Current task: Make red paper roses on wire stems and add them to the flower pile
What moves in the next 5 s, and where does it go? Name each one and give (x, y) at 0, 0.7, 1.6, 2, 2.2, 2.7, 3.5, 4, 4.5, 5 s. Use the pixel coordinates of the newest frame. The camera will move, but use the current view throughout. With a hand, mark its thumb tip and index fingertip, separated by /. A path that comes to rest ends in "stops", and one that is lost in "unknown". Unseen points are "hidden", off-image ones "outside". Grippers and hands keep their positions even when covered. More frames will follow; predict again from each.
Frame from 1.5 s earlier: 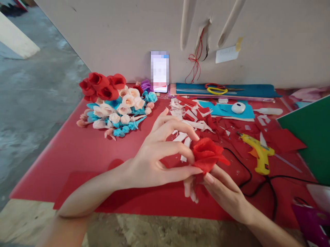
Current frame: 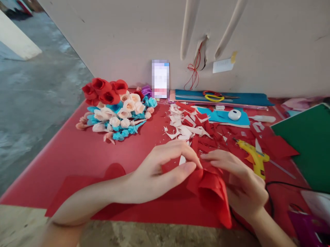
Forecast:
red paper rose on wire stem: (211, 190) (210, 191) (205, 207) (206, 208) (208, 213) (213, 213) (197, 172) (202, 158) (215, 174) (204, 163)
left hand: (194, 164)/(200, 173) (199, 180)/(202, 180) (193, 181)/(214, 181) (196, 183)/(213, 180) (197, 189)/(217, 193) (195, 169)/(217, 176) (210, 194)/(211, 162) (205, 181)/(203, 140) (180, 156)/(186, 149) (152, 172)/(156, 166)
right hand: (213, 175)/(211, 165) (221, 176)/(212, 176) (212, 180)/(207, 185) (211, 182)/(206, 187) (211, 183)/(206, 190) (213, 187)/(205, 182) (201, 178)/(205, 173) (199, 178)/(196, 172) (207, 167)/(211, 174) (204, 165)/(199, 166)

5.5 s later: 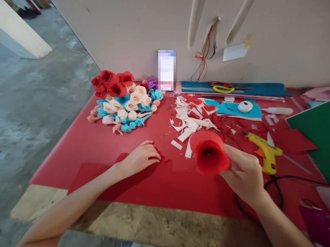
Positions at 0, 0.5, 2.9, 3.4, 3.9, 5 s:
red paper rose on wire stem: (210, 153) (228, 170) hidden hidden (262, 185) (243, 172)
red paper petal: (164, 165) (194, 136) (238, 149) (242, 146) (248, 135) (245, 148)
left hand: (160, 159)/(160, 162) (178, 136)/(174, 137) (205, 167)/(273, 165) (206, 166)/(266, 150) (207, 154)/(221, 118) (218, 156)/(248, 144)
right hand: (212, 154)/(208, 154) (216, 159)/(215, 158) unknown

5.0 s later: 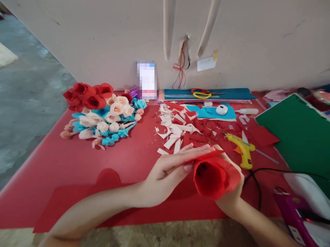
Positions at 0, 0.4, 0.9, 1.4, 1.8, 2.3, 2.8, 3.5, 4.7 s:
red paper rose on wire stem: (213, 176) (211, 173) (212, 170) (194, 148) (188, 141) (199, 142) (198, 151) (200, 152) (191, 151)
red paper petal: (207, 156) (203, 154) (200, 152) hidden hidden hidden hidden hidden hidden
left hand: (191, 164)/(213, 150) (186, 164)/(200, 158) (191, 165)/(202, 151) (195, 166)/(193, 156) (189, 151)/(192, 144) (188, 164)/(200, 140) (195, 172)/(205, 159) (190, 164)/(202, 163) (191, 165)/(196, 150)
right hand: (207, 157)/(204, 168) (204, 156)/(206, 164) (201, 155)/(206, 164) (193, 163)/(205, 154) (194, 163)/(197, 153) (201, 159)/(197, 154) (205, 165)/(197, 160) (205, 167)/(196, 157) (204, 172)/(194, 160)

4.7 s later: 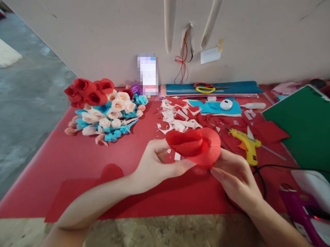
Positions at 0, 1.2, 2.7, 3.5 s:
red paper rose on wire stem: (193, 146) (191, 149) (190, 165) (200, 161)
left hand: (194, 161)/(199, 145) (198, 166)/(197, 159) (184, 162)/(186, 162) (186, 162)/(189, 166)
right hand: (207, 168)/(197, 156) (203, 163)/(200, 159) (197, 166)/(195, 166) (199, 163)/(198, 165)

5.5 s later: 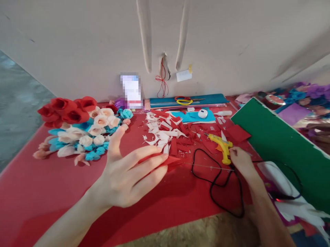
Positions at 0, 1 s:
red paper rose on wire stem: (164, 161) (163, 151)
yellow hot glue gun: (223, 145) (239, 131)
left hand: (157, 172)/(166, 176) (155, 154)/(160, 160)
right hand: (226, 149)/(228, 148) (251, 140)/(241, 151)

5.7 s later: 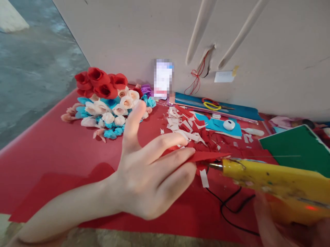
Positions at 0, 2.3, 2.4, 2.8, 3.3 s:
red paper rose on wire stem: (192, 156) hidden (193, 156) (193, 154) (185, 143)

